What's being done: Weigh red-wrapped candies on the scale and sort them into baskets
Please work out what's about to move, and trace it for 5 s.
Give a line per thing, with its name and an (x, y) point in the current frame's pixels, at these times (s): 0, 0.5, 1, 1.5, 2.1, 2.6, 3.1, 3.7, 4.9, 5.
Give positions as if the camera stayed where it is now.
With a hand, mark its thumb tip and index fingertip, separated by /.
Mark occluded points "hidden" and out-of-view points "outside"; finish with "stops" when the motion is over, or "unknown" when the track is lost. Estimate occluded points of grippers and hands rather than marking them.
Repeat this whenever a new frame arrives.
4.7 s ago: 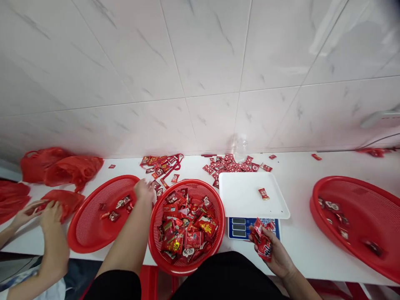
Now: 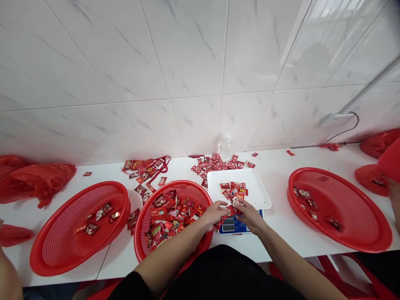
few red-wrapped candies: (226, 213) (197, 213) (200, 213) hidden hidden hidden hidden hidden hidden hidden
left hand: (232, 211)/(229, 205) (199, 201)/(201, 205) (196, 200)/(202, 204) (189, 201)/(192, 200) (191, 210)/(194, 208) (214, 229)/(211, 216) (214, 234)/(211, 216) (216, 236)/(211, 214) (224, 232)/(213, 216) (224, 233)/(213, 216)
right hand: (235, 203)/(234, 201) (241, 202)/(241, 193) (231, 211)/(229, 203) (229, 195)/(231, 185) (225, 189)/(221, 188) (218, 200)/(218, 188) (230, 200)/(227, 189) (233, 206)/(234, 192) (231, 201)/(228, 190) (232, 200)/(229, 192)

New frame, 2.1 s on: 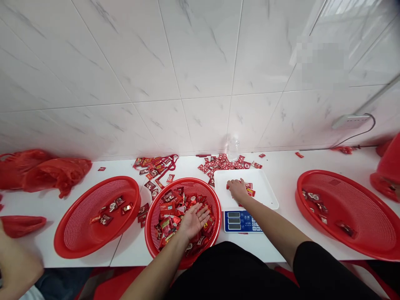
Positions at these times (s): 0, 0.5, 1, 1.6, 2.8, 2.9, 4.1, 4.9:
bunch of red-wrapped candies: (242, 188) (245, 190) (242, 189) (241, 189) (242, 187) (243, 188) (251, 189) (247, 190)
left hand: (199, 205)/(202, 204) (221, 224)/(218, 212) (221, 229)/(217, 212) (222, 231)/(217, 210) (230, 227)/(220, 212) (230, 228)/(220, 212) (233, 194)/(235, 185) (243, 186)/(245, 183)
right hand: (232, 187)/(227, 186) (225, 196)/(225, 185) (237, 197)/(234, 187) (240, 203)/(241, 190) (238, 198)/(235, 188) (238, 198)/(235, 190) (253, 190)/(253, 188) (248, 199)/(248, 197)

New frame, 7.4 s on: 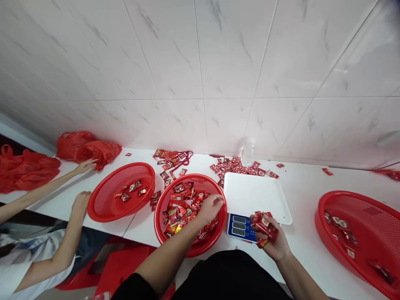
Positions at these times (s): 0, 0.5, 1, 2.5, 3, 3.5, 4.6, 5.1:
bunch of red-wrapped candies: (264, 227) (267, 229) (270, 231) (272, 233) (273, 233) (270, 232) (272, 238) (271, 239)
left hand: (223, 203)/(225, 199) (208, 196)/(203, 189) (196, 191)/(188, 182) (191, 224)/(202, 223) (205, 203)/(207, 197) (197, 189)/(193, 184) (207, 195)/(207, 183) (207, 190)/(203, 180)

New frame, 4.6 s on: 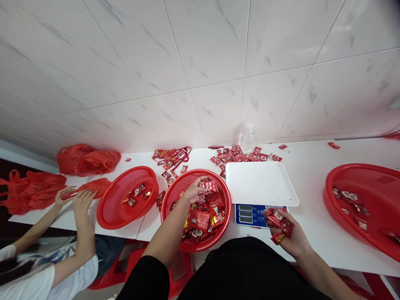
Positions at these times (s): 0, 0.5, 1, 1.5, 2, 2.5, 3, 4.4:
left hand: (208, 190)/(207, 178) (208, 185)/(203, 175) (212, 199)/(214, 192) (215, 203)/(215, 193) (213, 200)/(213, 191) (216, 190)/(215, 187) (198, 185)/(195, 186) (220, 212)/(221, 204)

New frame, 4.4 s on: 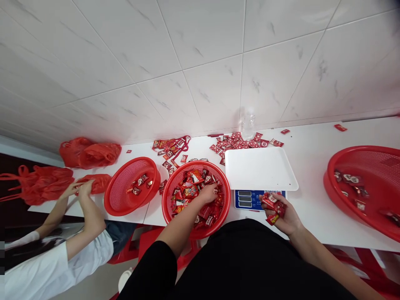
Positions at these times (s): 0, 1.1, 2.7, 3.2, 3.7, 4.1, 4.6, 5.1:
bunch of red-wrapped candies: (273, 208) (276, 211) (335, 195) (350, 195) (367, 196) stops
few red candy packets: hidden hidden (212, 187) (210, 187) (207, 184) (234, 177) (243, 174) (243, 174)
left hand: (219, 198)/(220, 191) (220, 196)/(219, 180) (207, 179)/(214, 177) (205, 180)/(213, 181) (204, 177)/(208, 176) (235, 169)/(236, 165) (220, 192)/(215, 178) (210, 181)/(212, 178)
right hand: (271, 195)/(269, 194) (275, 198)/(272, 197) (342, 188)/(339, 181) unknown

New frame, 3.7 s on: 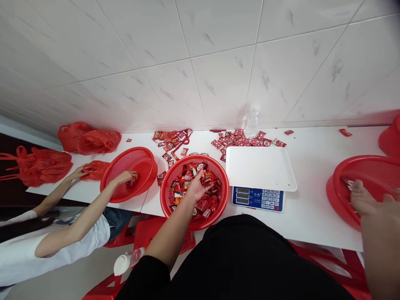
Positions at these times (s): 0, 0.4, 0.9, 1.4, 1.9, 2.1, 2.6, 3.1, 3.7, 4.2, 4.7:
few red candy packets: (207, 178) (236, 173) (246, 170) (246, 170) (246, 170) (246, 170) (246, 170) (246, 170) (243, 171) (249, 171) (254, 167)
small red candy packet: hidden hidden (273, 149) (273, 149) (273, 149) (273, 149) (273, 149) (273, 149) (250, 160) (256, 156) (256, 156)
handful of red and white candy packets: hidden hidden hidden (209, 176) (221, 175) (243, 182) (247, 181) (235, 179) (222, 186) (231, 185) (251, 194)
left hand: (203, 171)/(207, 170) (236, 165)/(236, 162) (217, 187)/(214, 173) (209, 175)/(211, 173) (216, 172)/(215, 170) (238, 176)/(239, 175) (242, 173)/(241, 174) (230, 172)/(232, 176) (217, 180)/(220, 183) (226, 178)/(228, 181) (246, 184)/(246, 184)
right hand: (399, 192)/outside (285, 179)/(283, 175) (287, 187)/(284, 185) (281, 188)/(278, 186) (261, 188)/(254, 185) (256, 183)/(249, 175) (261, 176)/(257, 179) (269, 160)/(274, 153) (243, 169)/(242, 160) (247, 177)/(240, 173) (256, 186)/(249, 187)

